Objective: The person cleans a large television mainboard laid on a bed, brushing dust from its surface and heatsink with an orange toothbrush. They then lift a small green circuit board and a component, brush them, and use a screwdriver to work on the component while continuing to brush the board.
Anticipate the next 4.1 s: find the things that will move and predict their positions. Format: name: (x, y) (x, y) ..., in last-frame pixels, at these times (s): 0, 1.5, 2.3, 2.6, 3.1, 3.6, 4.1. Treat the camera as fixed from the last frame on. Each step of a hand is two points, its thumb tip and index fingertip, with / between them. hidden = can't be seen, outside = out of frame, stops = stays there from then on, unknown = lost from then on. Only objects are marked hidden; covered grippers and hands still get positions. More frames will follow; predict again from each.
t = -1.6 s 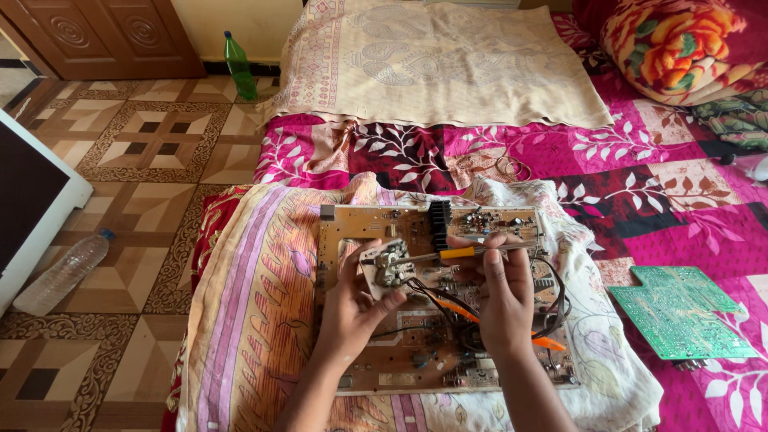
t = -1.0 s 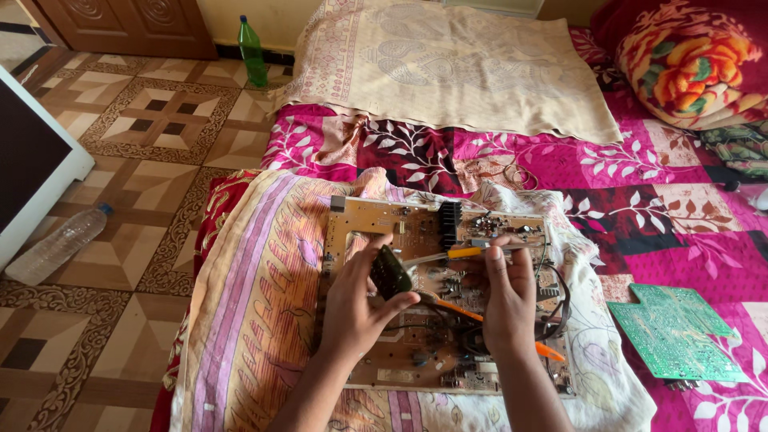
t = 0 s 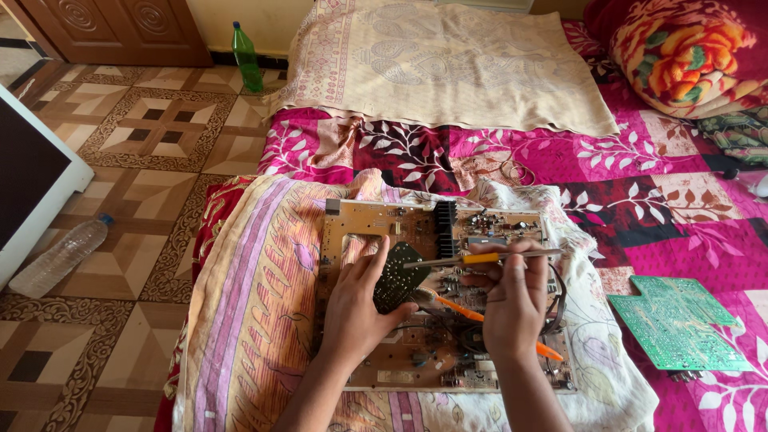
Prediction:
yellow-handled screwdriver: (484, 258) (479, 255) (440, 259) (472, 266) (454, 284) (451, 287) (435, 291)
left hand: (416, 310)/(381, 236) (413, 297)/(379, 239) (387, 284)/(368, 236) (373, 282)/(371, 246) stops
right hand: (518, 255)/(511, 246) (512, 253)/(509, 246) (472, 269)/(464, 264) (502, 272)/(497, 264) (479, 291)/(475, 286) (472, 293)/(469, 288) (436, 293)/(454, 294)

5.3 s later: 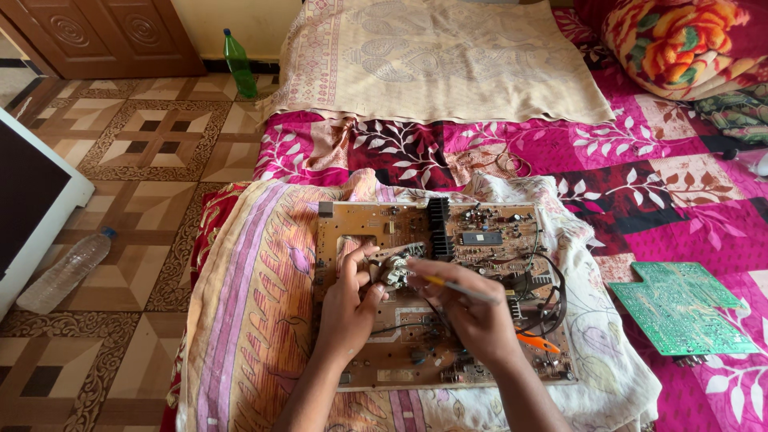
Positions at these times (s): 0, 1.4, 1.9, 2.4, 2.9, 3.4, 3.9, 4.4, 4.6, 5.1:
yellow-handled screwdriver: (439, 281) (431, 300) (436, 295) (442, 287) (448, 281) (450, 283) (448, 286) (446, 278) (452, 277) (464, 275)
right hand: (435, 286)/(420, 270) (420, 296)/(415, 285) (423, 290)/(416, 281) (425, 285)/(425, 282) (427, 284)/(426, 282) (432, 284)/(430, 282) (430, 287)/(428, 284) (429, 278)/(424, 268) (433, 278)/(427, 272) (446, 273)/(448, 270)

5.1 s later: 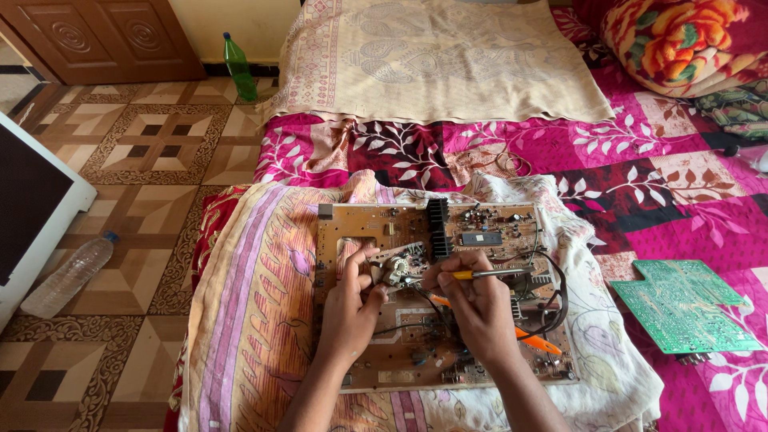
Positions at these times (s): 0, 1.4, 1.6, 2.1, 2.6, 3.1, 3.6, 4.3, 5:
yellow-handled screwdriver: (464, 275) (476, 270) (472, 269) (468, 268) (486, 268) (466, 277) (468, 279) (456, 296) (456, 296)
right hand: (447, 274)/(449, 270) (463, 262)/(447, 266) (456, 264)/(443, 268) (451, 262)/(437, 268) (474, 265)/(470, 254) (448, 275)/(438, 272) (448, 277)/(439, 274) (435, 297)/(439, 299) (433, 298)/(439, 298)

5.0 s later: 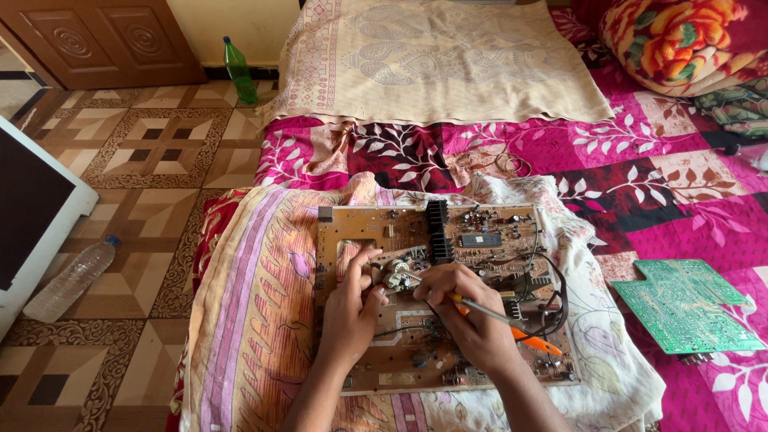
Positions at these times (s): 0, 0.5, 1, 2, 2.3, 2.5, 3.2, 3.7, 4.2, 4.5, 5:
yellow-handled screwdriver: (457, 298) (455, 306) (457, 296) (456, 298) (437, 335) (437, 334) (434, 332) (427, 331) (429, 338) stops
right hand: (434, 299)/(440, 300) (431, 307)/(435, 308) (434, 296)/(438, 299) (443, 287)/(433, 254) (437, 348)/(425, 296) (434, 346)/(420, 298) (434, 341)/(418, 299) (426, 341)/(414, 304) (425, 336)/(427, 331) (417, 339)/(427, 319) (419, 343)/(432, 310)

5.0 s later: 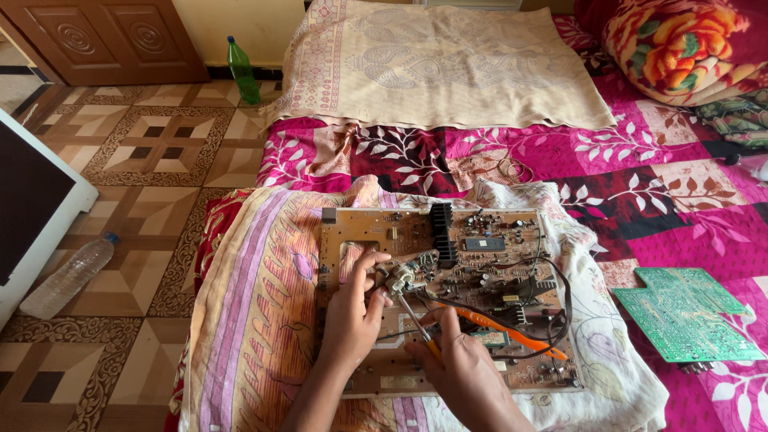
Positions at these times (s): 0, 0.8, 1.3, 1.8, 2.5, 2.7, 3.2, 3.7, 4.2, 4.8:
yellow-handled screwdriver: (432, 347) (433, 345) (432, 343) (433, 341) (436, 340) (447, 355) (467, 269) (456, 276) (433, 255) (413, 263)
left hand: (382, 289)/(384, 255) (382, 288)/(384, 255) (385, 290)/(385, 256) (386, 292)/(384, 257) (386, 292)/(386, 257) (387, 291)/(384, 254) (385, 294)/(391, 257) (392, 292)/(400, 263) (393, 289)/(394, 281) (389, 290)/(383, 270)
right hand: (419, 346)/(432, 313) (425, 335)/(424, 324) (425, 334)/(431, 329) (425, 333)/(432, 324) (430, 332)/(425, 315) (449, 329)/(426, 327) (437, 275)/(423, 268) (425, 280)/(418, 279) (409, 271)/(425, 273) (392, 283)/(399, 270)

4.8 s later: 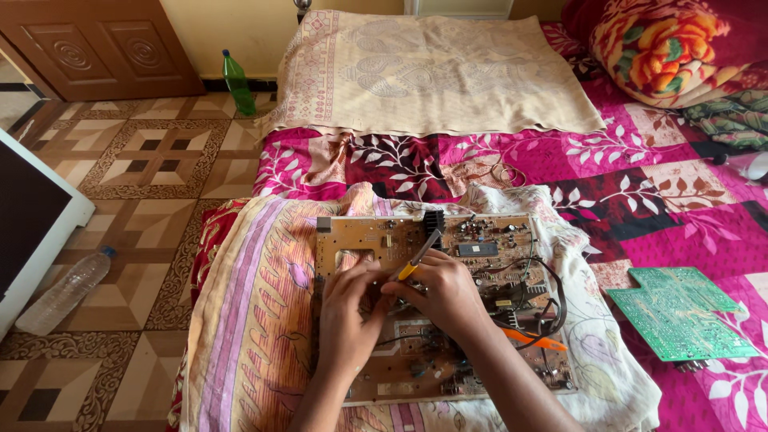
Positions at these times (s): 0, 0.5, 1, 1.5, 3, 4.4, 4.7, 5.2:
yellow-handled screwdriver: (409, 269) (406, 272) (401, 277) (397, 282) (395, 285) (407, 280) stops
left hand: (386, 297)/(380, 277) (385, 297)/(382, 292) (388, 300)/(382, 293) (390, 298)/(383, 292) (389, 298)/(386, 292) (389, 307)/(386, 281) (389, 311)/(384, 280) (393, 308)/(385, 289)
right hand: (388, 290)/(395, 277) (405, 276)/(396, 251) (400, 282)/(394, 266) (402, 282)/(405, 273) (395, 291)/(410, 279) (393, 290)/(400, 281) (389, 291)/(401, 279) (386, 298)/(399, 281)

